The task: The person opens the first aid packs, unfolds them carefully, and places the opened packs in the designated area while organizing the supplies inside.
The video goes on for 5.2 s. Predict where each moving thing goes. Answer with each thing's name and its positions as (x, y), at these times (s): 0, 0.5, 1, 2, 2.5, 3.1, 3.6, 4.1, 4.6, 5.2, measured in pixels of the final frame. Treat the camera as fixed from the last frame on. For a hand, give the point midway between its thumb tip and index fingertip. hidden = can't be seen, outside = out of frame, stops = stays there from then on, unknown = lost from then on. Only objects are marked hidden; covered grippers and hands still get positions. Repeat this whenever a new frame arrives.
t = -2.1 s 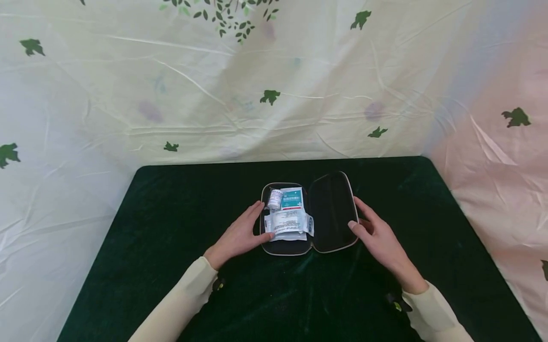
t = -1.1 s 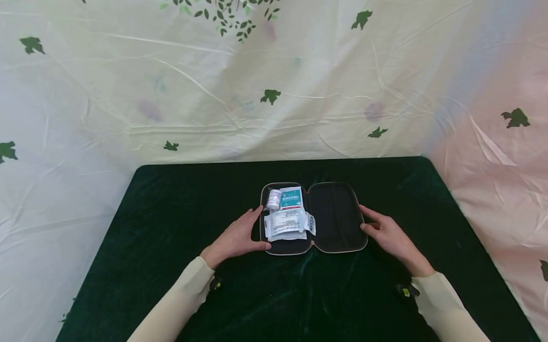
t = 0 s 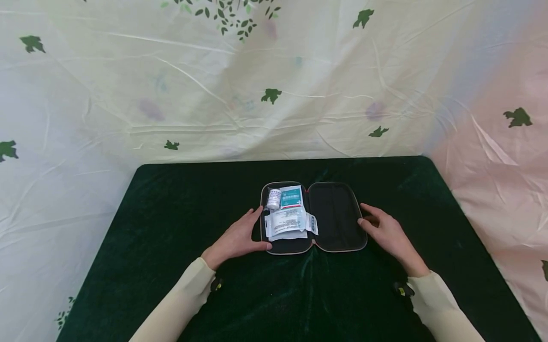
small square wipe sachet: (312, 224) (312, 224) (311, 223) (321, 221) (327, 223) (353, 223) (355, 228) stops
right hand: (361, 211) (340, 213) (316, 218) (320, 220) (335, 218) (363, 219) (364, 222) (362, 223) stops

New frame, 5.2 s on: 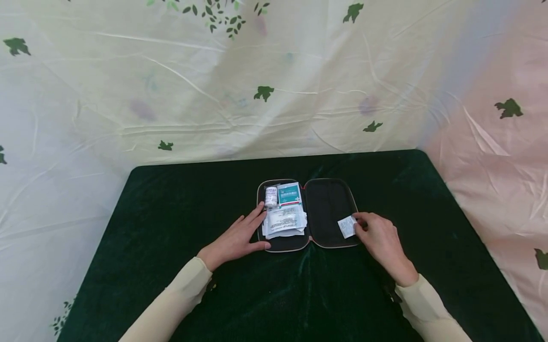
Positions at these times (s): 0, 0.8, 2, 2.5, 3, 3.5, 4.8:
small square wipe sachet: (348, 226) (337, 231) (329, 235) stops
right hand: (355, 220) (347, 226) (341, 226) (340, 228) (334, 217) (295, 208) (288, 215)

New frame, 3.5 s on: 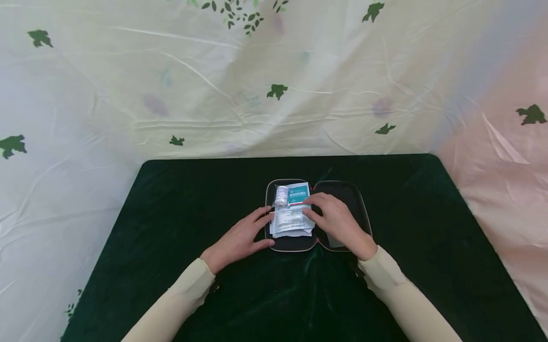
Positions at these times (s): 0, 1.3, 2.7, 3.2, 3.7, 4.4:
white rectangular dressing packet: (292, 219) (295, 223) (341, 206) (357, 202) (357, 204) (347, 205)
left hand: (276, 229) (276, 231) (305, 227) (309, 234) unknown
right hand: (304, 209) (297, 215) (349, 199) (365, 198) (365, 201) (355, 201)

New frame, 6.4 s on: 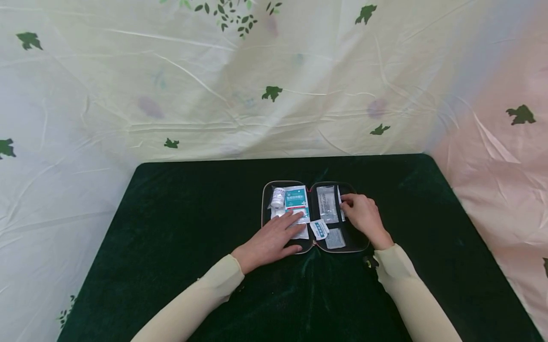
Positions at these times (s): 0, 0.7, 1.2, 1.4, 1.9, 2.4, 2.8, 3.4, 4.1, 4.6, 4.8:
teal and white packet: (296, 201) (296, 201) (296, 201) (296, 201) (296, 201) (297, 206) (297, 205) (298, 204) (307, 203) (322, 201) (328, 201)
right hand: (343, 200) (341, 200) (340, 198) (334, 197) (319, 195) (308, 198) (306, 201) (306, 203) (315, 200) (331, 198) (337, 197)

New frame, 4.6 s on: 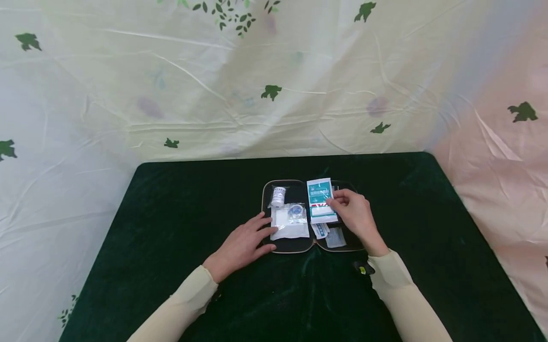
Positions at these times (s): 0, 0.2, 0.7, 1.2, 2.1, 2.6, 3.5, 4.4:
teal and white packet: (322, 200) (328, 200) (345, 198) (354, 199) (351, 203) (347, 203) (341, 205) (334, 206)
right hand: (331, 197) (337, 196) (354, 196) (364, 196) (361, 200) (355, 200) (349, 204) (343, 202)

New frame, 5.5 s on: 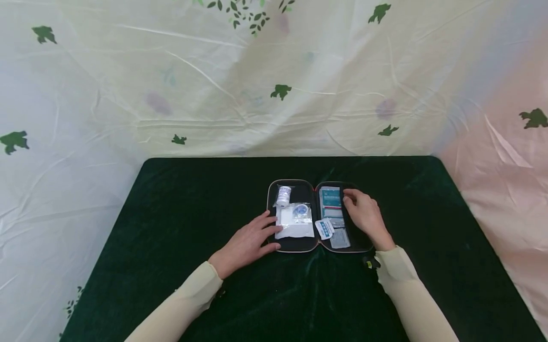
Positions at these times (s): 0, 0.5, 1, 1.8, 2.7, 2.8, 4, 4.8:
small square wipe sachet: (325, 228) (325, 228) (325, 228) (325, 229) (328, 223) (333, 219) (359, 225) (359, 232)
right hand: (346, 193) (345, 198) (337, 211) (327, 230) (335, 226) (340, 222) (367, 222) (366, 229)

